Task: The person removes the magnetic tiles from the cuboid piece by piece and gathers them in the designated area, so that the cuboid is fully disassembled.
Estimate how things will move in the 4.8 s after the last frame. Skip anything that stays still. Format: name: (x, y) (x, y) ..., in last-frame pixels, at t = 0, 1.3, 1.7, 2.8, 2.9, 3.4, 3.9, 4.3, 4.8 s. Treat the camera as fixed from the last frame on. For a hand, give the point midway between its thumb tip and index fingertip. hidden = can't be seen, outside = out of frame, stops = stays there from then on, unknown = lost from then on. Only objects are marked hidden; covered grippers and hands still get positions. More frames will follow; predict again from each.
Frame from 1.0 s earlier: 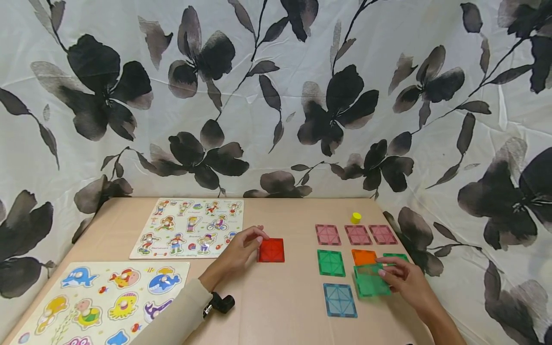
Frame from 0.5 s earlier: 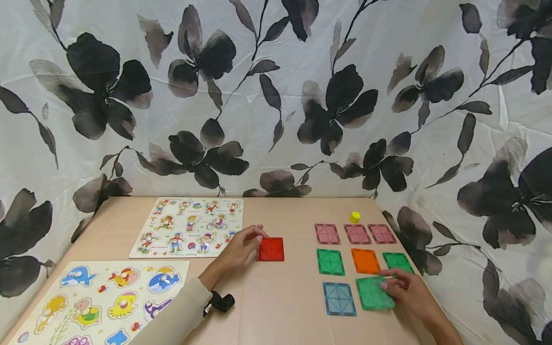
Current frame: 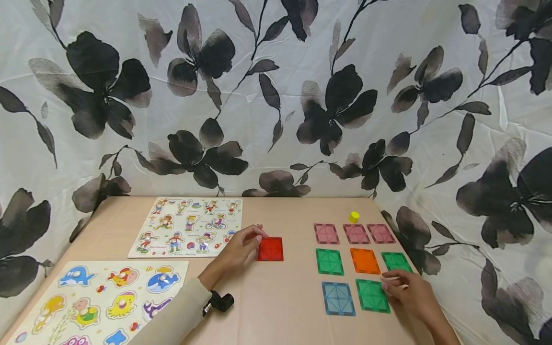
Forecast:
red square magnetic tile: (270, 249) (270, 249) (270, 249) (286, 250) (292, 250) (321, 260) (360, 269) (390, 280) (403, 294)
pink square magnetic tile: (258, 241) (255, 240) (250, 244) (256, 249) (259, 249) (277, 264) (286, 277) (283, 282) (282, 289)
left hand: (262, 239) (256, 233) (248, 242) (249, 250) (252, 251) (270, 267) (279, 280) (276, 284) (276, 290)
right hand: (382, 282) (286, 244) (273, 247) (283, 250) (290, 250) (320, 259) (359, 271) (389, 281) (403, 296)

